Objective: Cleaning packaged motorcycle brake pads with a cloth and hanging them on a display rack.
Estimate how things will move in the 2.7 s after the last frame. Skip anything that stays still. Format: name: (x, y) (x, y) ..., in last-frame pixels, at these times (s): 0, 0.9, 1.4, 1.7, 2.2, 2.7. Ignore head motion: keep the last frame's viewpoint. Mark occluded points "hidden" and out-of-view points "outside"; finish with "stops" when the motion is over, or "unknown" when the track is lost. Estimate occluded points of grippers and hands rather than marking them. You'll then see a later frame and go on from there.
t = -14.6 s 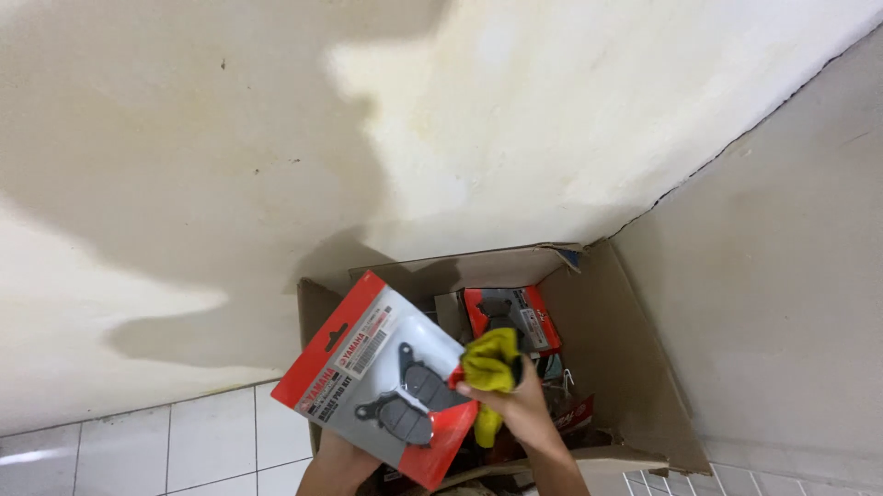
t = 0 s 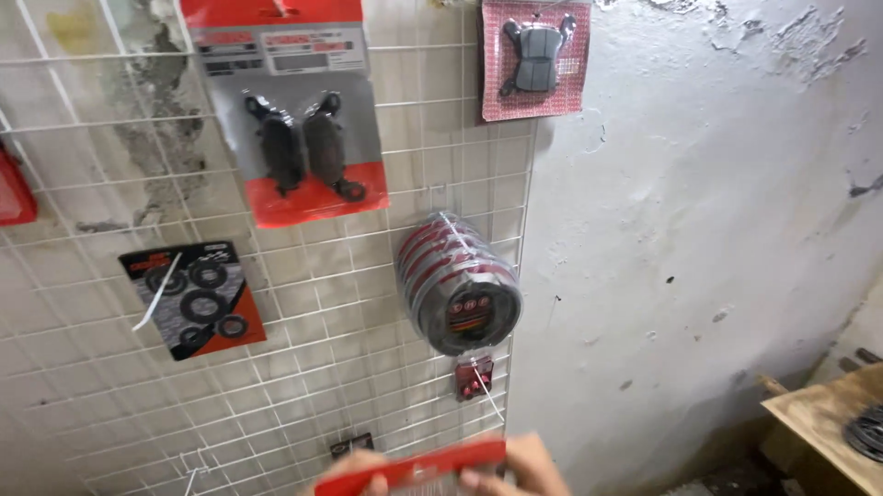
red and gray Yamaha brake pad packs: hidden (641, 102) (431, 110) (368, 108) (325, 106) hidden

